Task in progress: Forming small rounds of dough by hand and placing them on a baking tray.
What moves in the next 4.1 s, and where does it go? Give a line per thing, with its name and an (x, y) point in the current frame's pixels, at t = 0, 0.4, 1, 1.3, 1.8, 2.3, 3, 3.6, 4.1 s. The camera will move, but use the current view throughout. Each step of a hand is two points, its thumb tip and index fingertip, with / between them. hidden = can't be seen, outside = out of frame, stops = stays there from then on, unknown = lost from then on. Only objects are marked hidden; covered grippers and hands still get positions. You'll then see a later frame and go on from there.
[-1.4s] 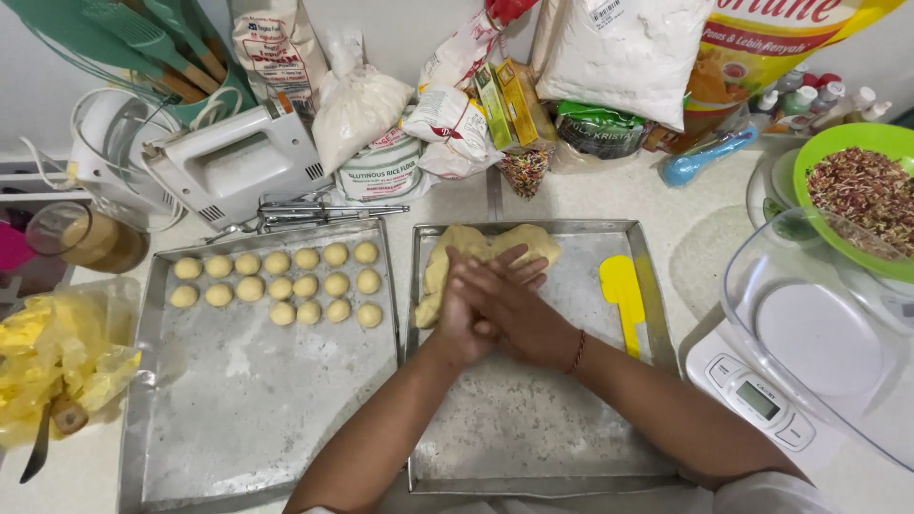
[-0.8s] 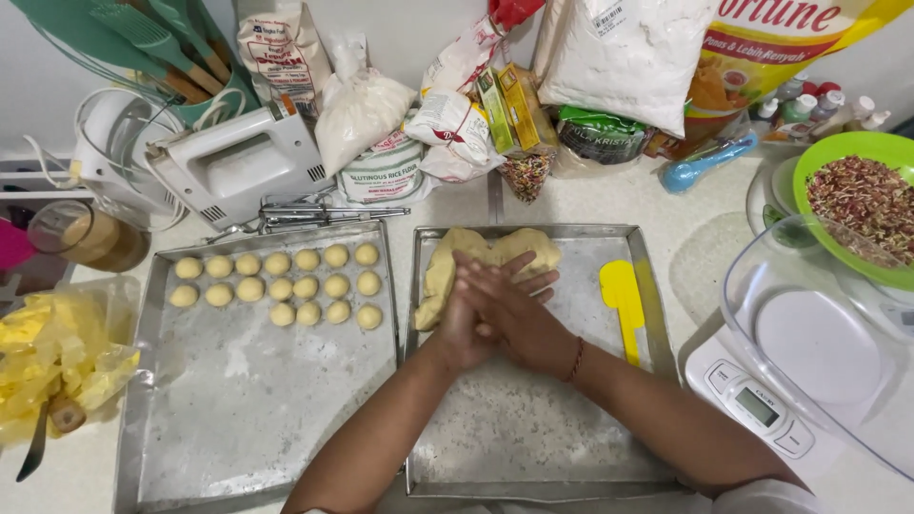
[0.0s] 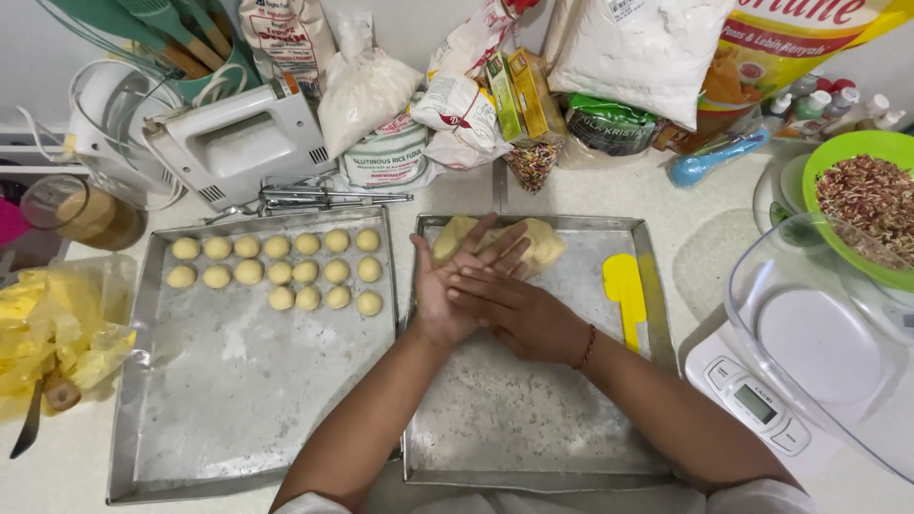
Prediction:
small round dough ball: hidden (489, 291) hidden hidden hidden (483, 266) (483, 321) (486, 319) (505, 276)
left hand: (409, 220)/(501, 208) (449, 226)/(529, 235) (412, 231)/(495, 210) (410, 232)/(495, 211) (411, 232)/(494, 215) (418, 234)/(499, 229) (430, 222)/(515, 221) (432, 235)/(518, 228) (450, 249)/(514, 246)
right hand: (472, 320)/(448, 298) (476, 311)/(468, 258) (458, 346)/(439, 308) (455, 359)/(436, 305) (464, 342)/(446, 285) (484, 298)/(475, 243) (472, 317)/(452, 286) (475, 317)/(457, 282) (487, 294)/(487, 238)

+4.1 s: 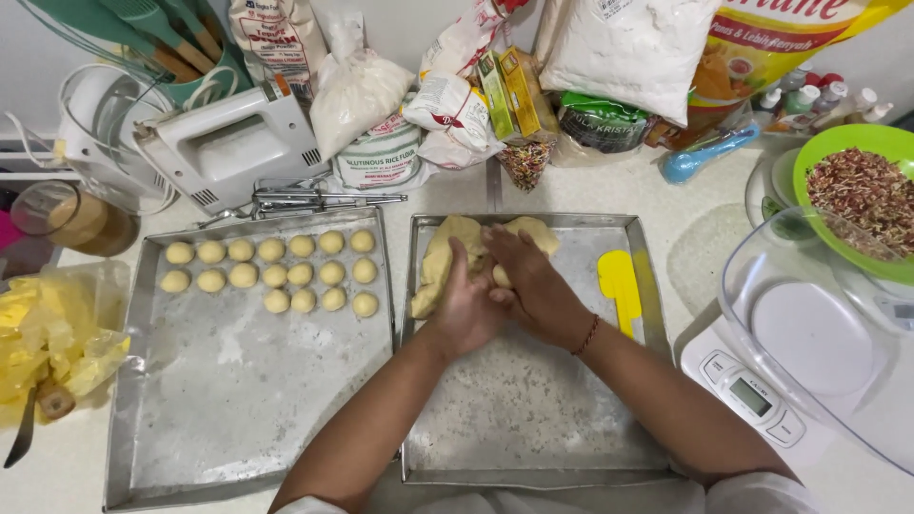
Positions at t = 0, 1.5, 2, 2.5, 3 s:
small round dough ball: (503, 276) (475, 231) (315, 264) (240, 308) (246, 302)
left hand: (447, 250)/(511, 245) (474, 230)/(482, 217) (322, 267)/(316, 244) (250, 310)/(230, 297) (254, 311)/(241, 287)
right hand: (485, 294)/(484, 237) (492, 265)/(491, 227) (471, 299)/(480, 237) stops

